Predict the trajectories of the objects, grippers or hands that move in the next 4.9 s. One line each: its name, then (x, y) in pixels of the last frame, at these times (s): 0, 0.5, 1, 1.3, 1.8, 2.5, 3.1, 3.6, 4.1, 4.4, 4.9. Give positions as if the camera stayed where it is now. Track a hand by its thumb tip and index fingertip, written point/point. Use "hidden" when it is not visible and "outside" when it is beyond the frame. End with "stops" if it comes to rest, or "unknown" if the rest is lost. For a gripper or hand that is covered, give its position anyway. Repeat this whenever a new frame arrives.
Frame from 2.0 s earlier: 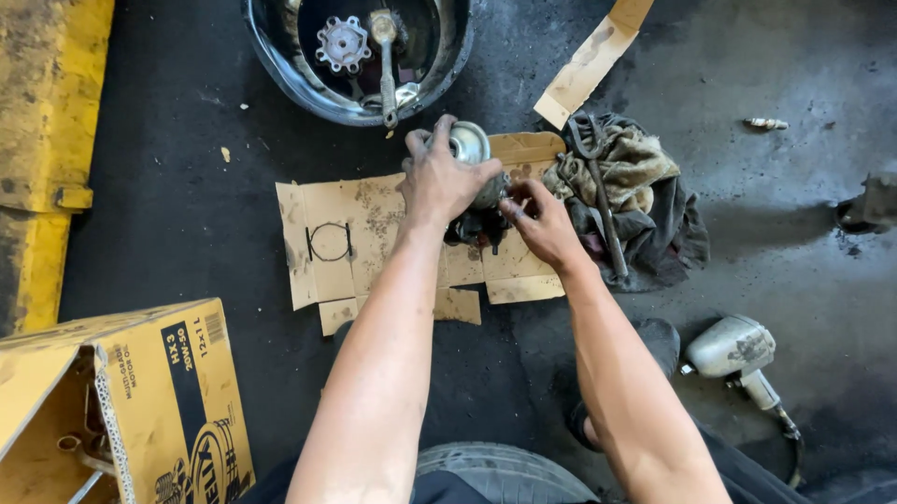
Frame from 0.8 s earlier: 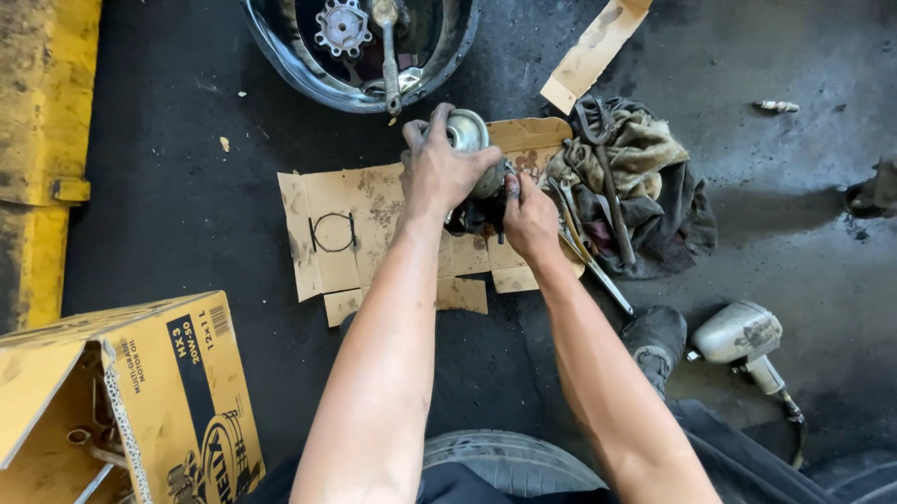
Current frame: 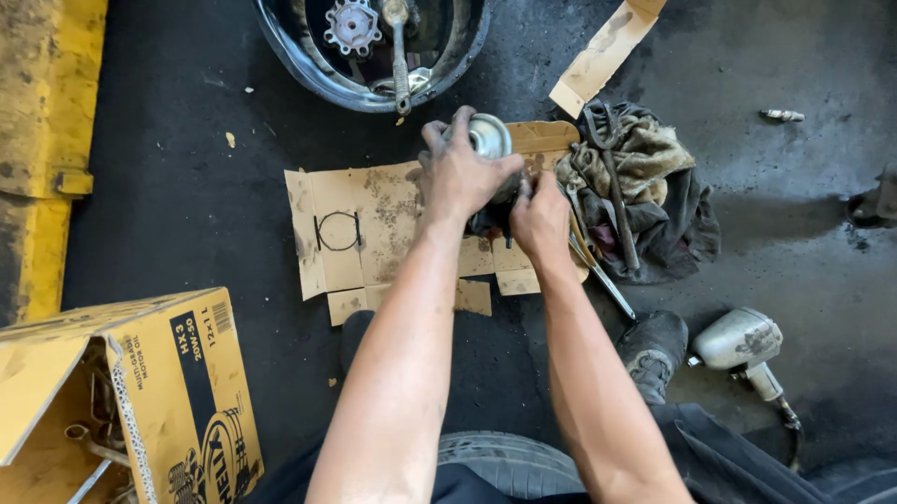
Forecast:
left hand: (526, 158)/(472, 115) (526, 156)/(470, 114) (529, 154)/(473, 110) (521, 157)/(472, 113) (517, 158)/(470, 113) (506, 163)/(457, 115) (511, 161)/(461, 117) (511, 164)/(463, 120) stops
right hand: (525, 186)/(529, 185) (522, 197)/(521, 184) (526, 185)/(520, 196) (536, 183)/(535, 176) (529, 196)/(524, 184) (491, 78)/(493, 75) (518, 168)/(519, 177) (517, 167)/(512, 174) (522, 161)/(519, 169) (520, 171)/(523, 184) (521, 179)/(525, 182)

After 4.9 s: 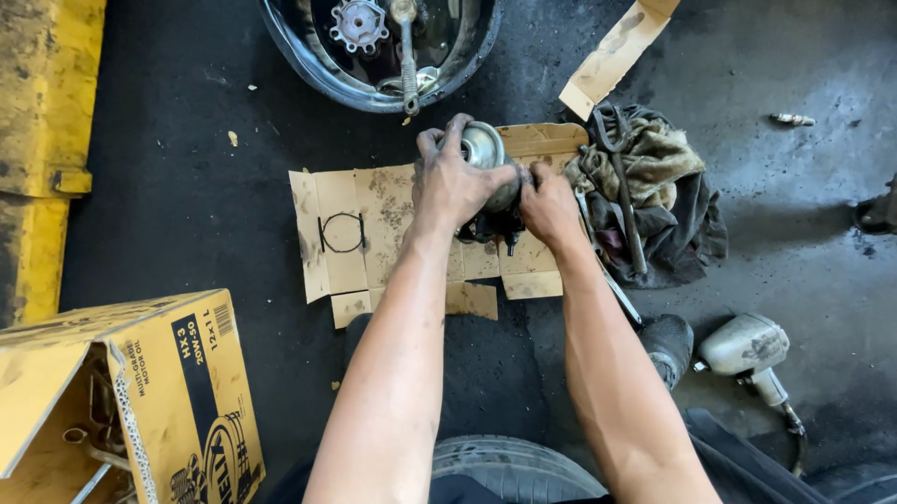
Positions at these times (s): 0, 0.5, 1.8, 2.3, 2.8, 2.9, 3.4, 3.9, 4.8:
metal power steering pump with reservoir and black pulley: (493, 185) (491, 184) (493, 186) (510, 189) (538, 214) (536, 213) (512, 200) (497, 198) (495, 197)
left hand: (520, 172)/(469, 119) (513, 172)/(469, 121) (513, 199)/(467, 123) (529, 220)/(486, 132) (564, 254)/(506, 174) (562, 254)/(504, 174) (535, 237)/(480, 158) (503, 224)/(462, 145) (498, 226)/(462, 148)
right hand: (524, 180)/(528, 183) (527, 187)/(523, 166) (526, 181)/(532, 174) (546, 189)/(542, 185) (551, 186)/(543, 191) (546, 195)/(540, 189) (548, 185)/(543, 188) (527, 177)/(524, 187) (530, 179)/(525, 197)

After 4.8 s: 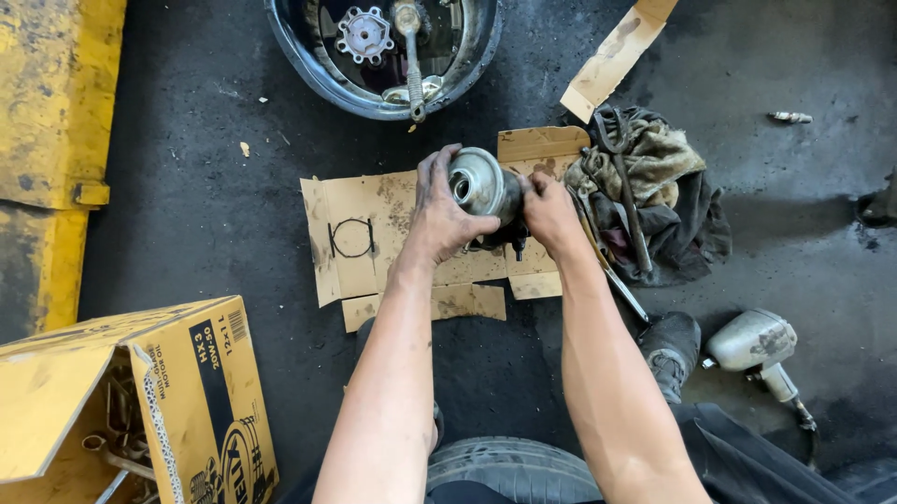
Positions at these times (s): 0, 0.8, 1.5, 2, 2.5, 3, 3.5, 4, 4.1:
metal power steering pump with reservoir and black pulley: (492, 195) (491, 196) (488, 194) (488, 193) (489, 194) (489, 193) (488, 193) (471, 200) (471, 201)
left hand: (495, 221)/(458, 148) (495, 224)/(462, 148) (491, 219)/(457, 145) (491, 220)/(458, 145) (490, 220)/(457, 145) (490, 220)/(455, 144) (488, 219)/(453, 146) (470, 212)/(434, 150) (470, 211)/(431, 154)
right hand: (525, 176)/(521, 195) (525, 181)/(524, 181) (531, 174)/(523, 186) (527, 174)/(523, 191) (524, 190)/(518, 177) (527, 191)/(519, 177) (488, 117)/(496, 111) (529, 147)/(531, 148) (523, 189)/(518, 180)

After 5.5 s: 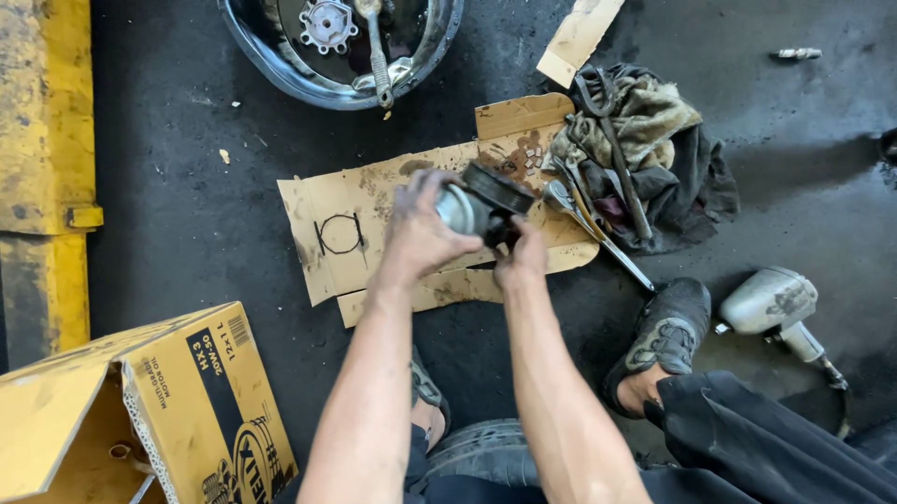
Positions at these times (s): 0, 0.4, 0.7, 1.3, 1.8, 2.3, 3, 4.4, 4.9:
metal power steering pump with reservoir and black pulley: (479, 209) (488, 204) (491, 203) (488, 203) (489, 205) (488, 204) (500, 212) stops
left hand: (488, 244)/(460, 188) (494, 240)/(467, 187) (493, 238)/(468, 188) (497, 236)/(469, 190) (498, 239)/(468, 193) (497, 237)/(471, 195) (514, 249)/(485, 206) (498, 243)/(470, 207) (506, 236)/(475, 206)
right hand: (515, 210)/(517, 217) (506, 201)/(510, 205) (524, 198)/(516, 203) (508, 205)/(516, 198) (507, 206)/(507, 205) (508, 203)/(502, 203) (516, 205)/(521, 200) stops

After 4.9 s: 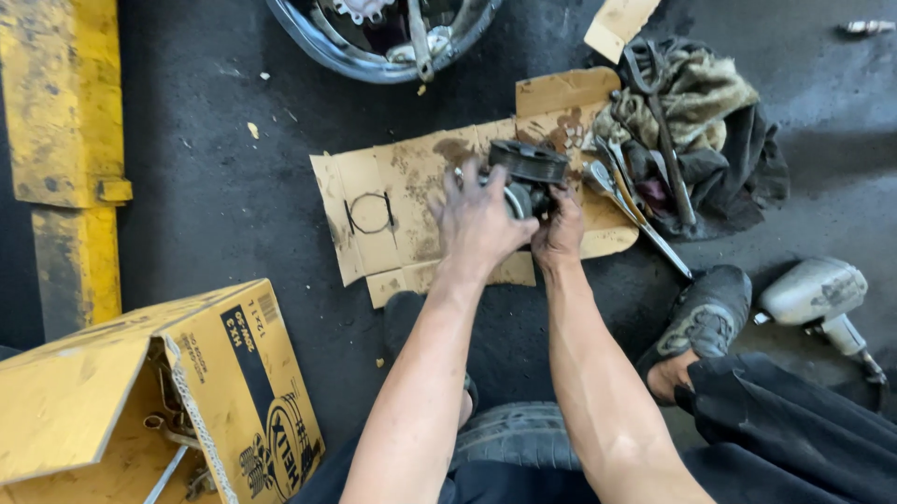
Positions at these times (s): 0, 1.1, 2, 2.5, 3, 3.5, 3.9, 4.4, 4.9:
metal power steering pump with reservoir and black pulley: (521, 192) (499, 197) (499, 192) (494, 195) (494, 194) (489, 194) (492, 193) (486, 193) (484, 192)
left hand: (535, 219)/(503, 187) (569, 224)/(536, 184) (558, 221)/(531, 181) (549, 224)/(526, 186) (553, 221)/(525, 184) (544, 218)/(519, 186) (549, 216)/(521, 184) stops
right hand: (552, 177)/(546, 177) (533, 208)/(534, 181) (535, 202)/(533, 179) (528, 205)/(529, 182) (535, 210)/(529, 182) (535, 210)/(529, 183) (536, 209)/(534, 182) (531, 211)/(529, 181) (529, 209)/(526, 184)

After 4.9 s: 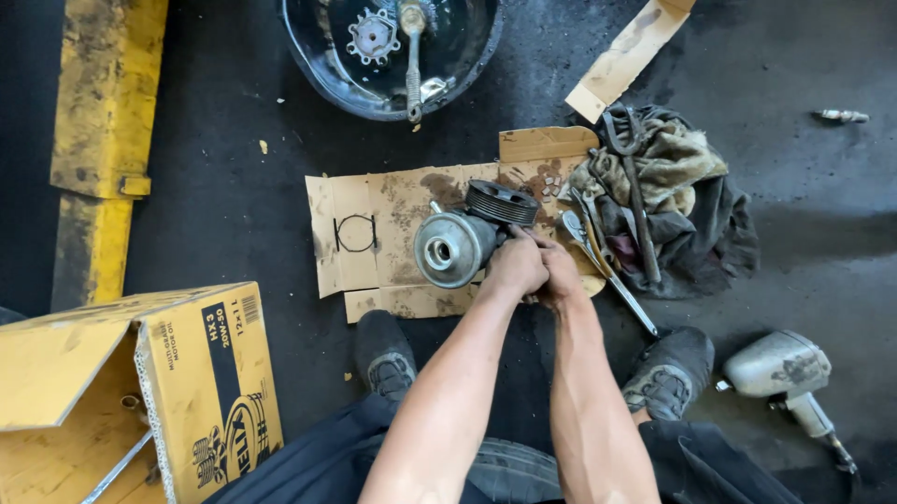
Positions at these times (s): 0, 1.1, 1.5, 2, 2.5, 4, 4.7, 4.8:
left hand: (538, 264)/(511, 233) (543, 265)/(515, 232) (537, 258)/(509, 228) (518, 258)/(497, 228) (525, 257)/(504, 229) stops

